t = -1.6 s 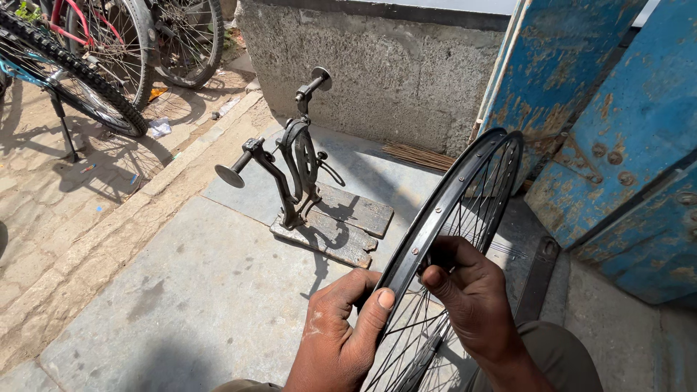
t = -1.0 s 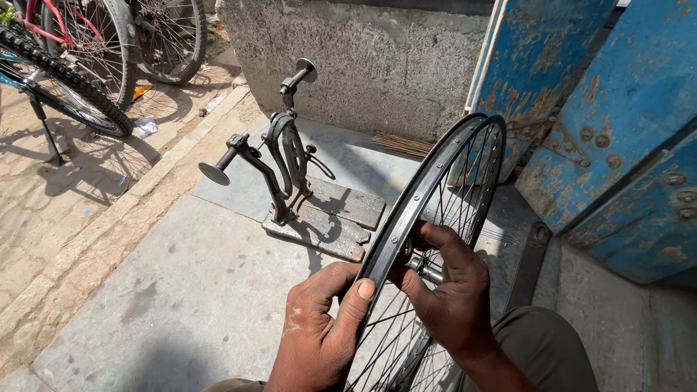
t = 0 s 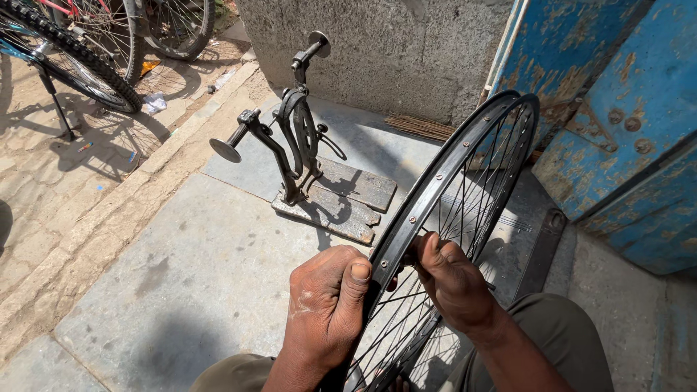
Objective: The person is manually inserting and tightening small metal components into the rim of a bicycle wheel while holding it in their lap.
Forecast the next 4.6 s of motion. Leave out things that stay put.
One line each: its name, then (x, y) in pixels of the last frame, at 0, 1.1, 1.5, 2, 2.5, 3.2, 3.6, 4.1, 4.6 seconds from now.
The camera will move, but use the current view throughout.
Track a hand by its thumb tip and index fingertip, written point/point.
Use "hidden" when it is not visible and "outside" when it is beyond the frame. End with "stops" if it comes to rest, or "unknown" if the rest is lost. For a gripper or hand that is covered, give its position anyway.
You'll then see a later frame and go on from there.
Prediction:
ring-shaped metal spoke wrench: (412, 255) (398, 261) (404, 258) (393, 265) (400, 296) (389, 291) (387, 302) (446, 254) (424, 256)
left hand: (368, 258)/(368, 286) (361, 249)/(361, 280) (380, 260)/(363, 285) (378, 257)/(365, 282) (376, 258)/(359, 286) (351, 258)/(366, 285) (355, 253)/(366, 279) (407, 279)/(416, 236) (391, 272)/(399, 230)
right hand: (434, 266)/(422, 279) (373, 274)/(382, 252) (418, 265)/(414, 277) (380, 274)/(407, 253) (412, 294)/(409, 281) (398, 285)/(385, 309) (398, 301)/(377, 295) (427, 256)/(430, 240) (439, 239)/(413, 247)

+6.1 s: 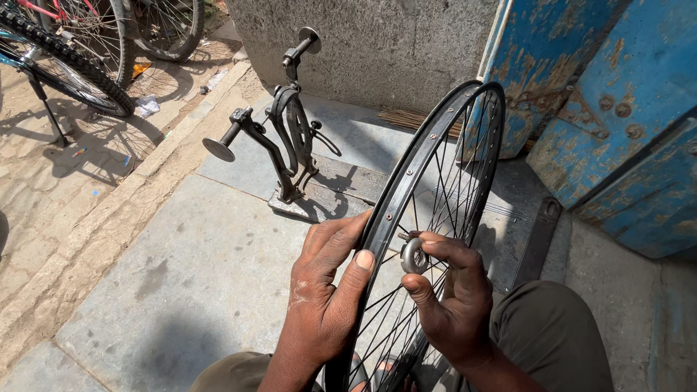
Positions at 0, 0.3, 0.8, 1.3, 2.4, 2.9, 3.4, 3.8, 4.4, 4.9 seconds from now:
black spoked bicycle wheel: (421, 242) (421, 241) (422, 239) (432, 232) (452, 245) (444, 230) (439, 227) (435, 230) (429, 236) (427, 232)
ring-shaped metal spoke wrench: (414, 256) (393, 265) (382, 273) (387, 275) (434, 244) (425, 225) (426, 228) (428, 245) (389, 262) (391, 258)
left hand: (365, 253)/(371, 216) (364, 256)/(368, 215) (366, 256)/(368, 218) (375, 255)/(378, 218) (389, 262)/(392, 285) (380, 253)/(383, 276) (374, 255)/(381, 270) (367, 251)/(378, 239) (362, 255)/(371, 237) (364, 248)/(371, 232)
right hand: (413, 278)/(432, 249) (387, 289)/(406, 256) (385, 286)/(371, 261) (395, 278)/(379, 282) (444, 233)/(418, 222) (419, 251)/(402, 210) (432, 235)/(418, 212) (417, 264)/(435, 244) (396, 259)/(391, 256) (374, 269)/(388, 253)

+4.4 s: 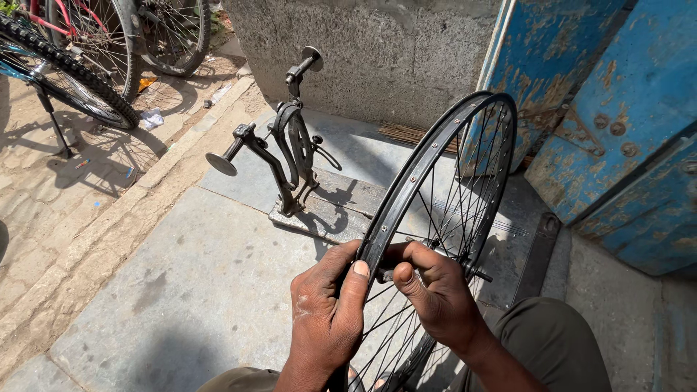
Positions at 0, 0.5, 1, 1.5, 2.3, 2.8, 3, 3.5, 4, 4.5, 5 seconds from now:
black spoked bicycle wheel: (427, 248) (425, 245) (454, 257) (445, 262) (430, 255) (433, 252) (434, 248) (434, 250) (442, 247) (441, 247) (444, 260)
ring-shaped metal spoke wrench: (389, 273) (390, 269) (433, 260) (419, 262) (402, 237) (386, 280) (390, 270) (394, 267) (395, 264) (425, 262) (431, 255)
left hand: (362, 266)/(371, 248) (364, 259)/(371, 244) (387, 266)/(395, 281) (376, 267)/(378, 287) (359, 258)/(368, 271) (366, 257)/(373, 271) (362, 258)/(371, 270) (353, 264)/(367, 245) (355, 264)/(369, 247) (379, 277)/(385, 244) (380, 273)/(390, 245)
right hand: (395, 271)/(391, 268) (373, 280)/(387, 265) (423, 265)/(407, 256) (422, 259)/(403, 251) (403, 237)/(396, 235) (379, 294)/(397, 274) (379, 290)/(399, 258) (401, 270)/(392, 274) (379, 281)/(375, 266) (393, 269)/(390, 253) (431, 262)/(422, 243)

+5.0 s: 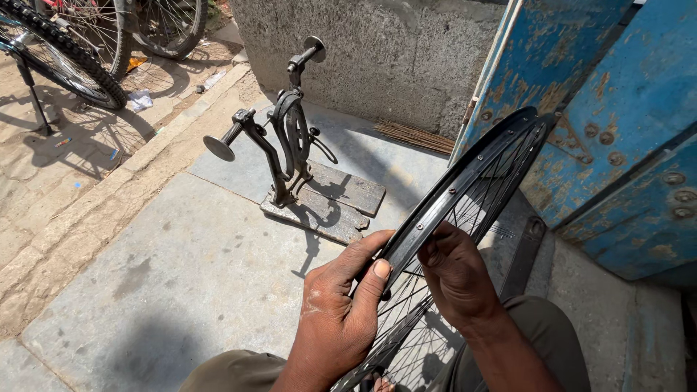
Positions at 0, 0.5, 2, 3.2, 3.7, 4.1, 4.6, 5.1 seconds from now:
black spoked bicycle wheel: (449, 253) (427, 247) (438, 246) (444, 251) (450, 249) (438, 250) stops
ring-shaped metal spoke wrench: (429, 249) (413, 232) (389, 265) (421, 238) (425, 241) (420, 235) (405, 263) (400, 266)
left hand: (384, 264)/(394, 237) (371, 257)/(375, 230) (366, 253)/(369, 227) (374, 265)/(382, 237) (382, 264)/(388, 236) (377, 266)/(384, 237) stops
right hand: (430, 256)/(420, 237) (417, 228)/(407, 216) (403, 243)/(368, 256) (422, 248)/(398, 257) (424, 250)/(406, 233) (432, 225)/(413, 231) (401, 285)/(418, 259) (409, 264)/(383, 253)

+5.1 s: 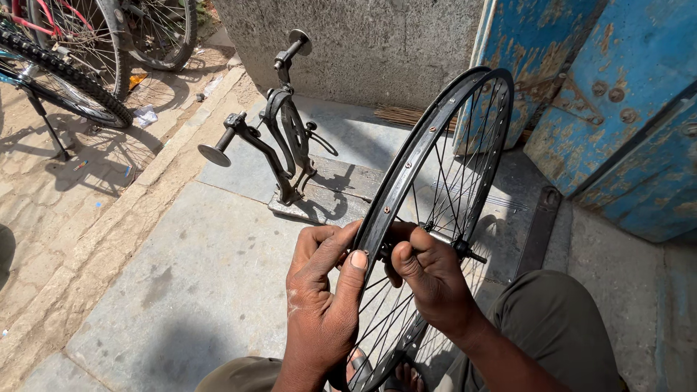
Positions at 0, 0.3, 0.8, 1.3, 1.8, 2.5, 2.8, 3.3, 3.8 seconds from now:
black spoked bicycle wheel: (427, 233) (430, 227) (436, 229) (418, 228) (423, 229) (408, 229) (406, 230) (411, 231) (427, 230)
ring-shaped metal spoke wrench: (389, 253) (384, 256) (386, 248) (378, 245) (380, 247) (370, 240) (381, 260) (366, 279) (426, 246)
left hand: (360, 253)/(362, 224) (359, 251)/(363, 222) (360, 248)/(363, 226) (354, 249)/(359, 225) (351, 249)/(355, 227) (344, 243)/(345, 213) (341, 240)/(340, 211) (314, 242)/(346, 220) (385, 274)/(401, 230)
right hand: (396, 250)/(371, 241) (392, 257)/(366, 252) (360, 255)/(357, 240) (389, 241)/(364, 243) (368, 264)/(358, 249) (375, 250)/(375, 234) (376, 284)/(395, 251) (372, 262)/(370, 285) (414, 259)/(402, 230)

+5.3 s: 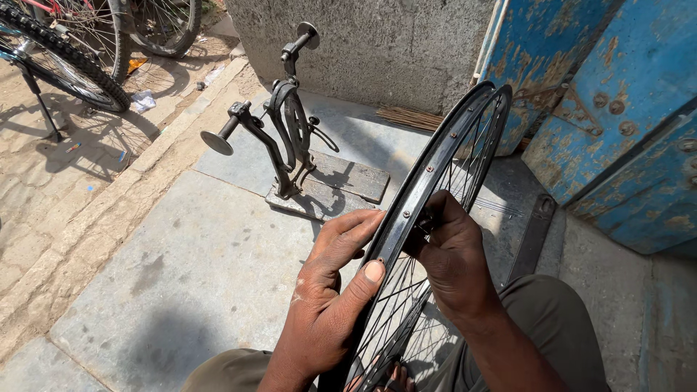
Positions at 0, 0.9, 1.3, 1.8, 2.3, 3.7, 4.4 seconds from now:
black spoked bicycle wheel: (425, 242) (414, 239) (415, 237) (414, 234) (417, 236) (409, 239) (415, 236)
ring-shaped metal spoke wrench: (426, 222) (427, 201) (382, 247) (377, 255) (383, 251) (376, 284) (371, 282)
left hand: (377, 265)/(384, 220) (362, 253)/(364, 213) (347, 243)/(357, 210) (342, 243)/(362, 215) (347, 245)/(363, 216) (353, 242)/(355, 211) (356, 244)/(358, 210)
right hand: (406, 241)/(410, 216) (441, 206)/(423, 210) (377, 264)/(380, 237) (395, 245)/(362, 255) (363, 267)/(367, 245) (386, 279)/(375, 268) (380, 268)/(372, 304)

